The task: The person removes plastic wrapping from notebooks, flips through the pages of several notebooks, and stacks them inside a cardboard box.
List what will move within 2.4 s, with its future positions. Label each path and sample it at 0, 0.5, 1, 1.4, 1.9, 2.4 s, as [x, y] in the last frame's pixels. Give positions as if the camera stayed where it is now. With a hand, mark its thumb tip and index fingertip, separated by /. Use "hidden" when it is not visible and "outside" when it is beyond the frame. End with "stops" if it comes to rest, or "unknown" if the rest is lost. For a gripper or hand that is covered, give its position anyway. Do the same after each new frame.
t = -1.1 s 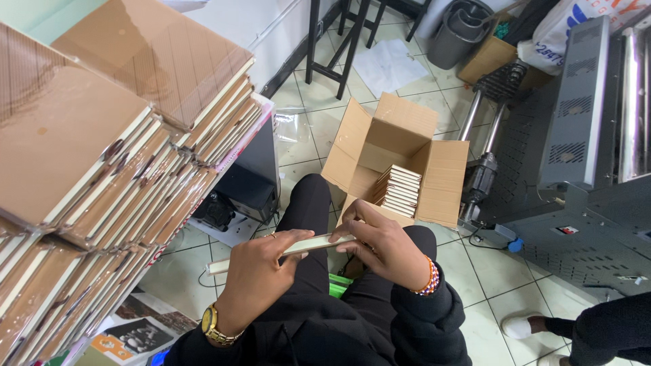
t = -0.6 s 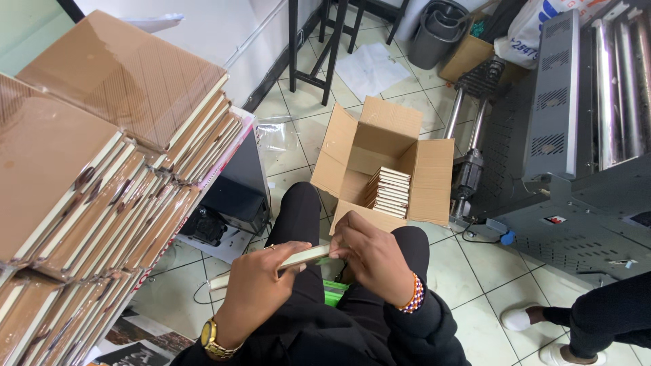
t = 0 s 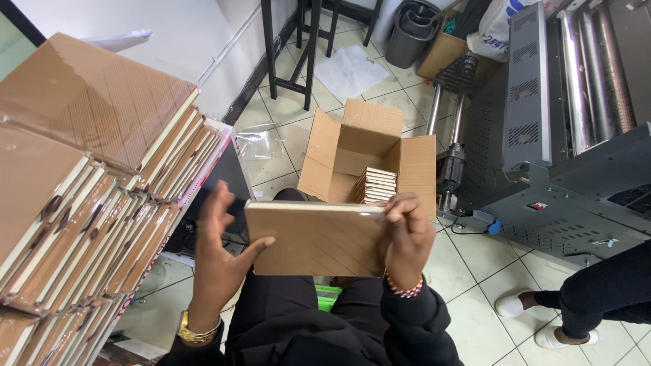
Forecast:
brown notebook in clear plastic wrap: [317, 239] [323, 239] [307, 223] [294, 225] [282, 228] [279, 228]
left hand: [273, 242]/[240, 191] [263, 235]/[273, 218] [268, 263]/[259, 261] [249, 249]/[242, 246] [222, 239]/[228, 219] [224, 243]/[226, 241]
right hand: [391, 209]/[389, 218] [424, 206]/[416, 209] [362, 202]/[371, 205] [374, 207]/[376, 212] [393, 202]/[383, 202] [360, 221]/[356, 212]

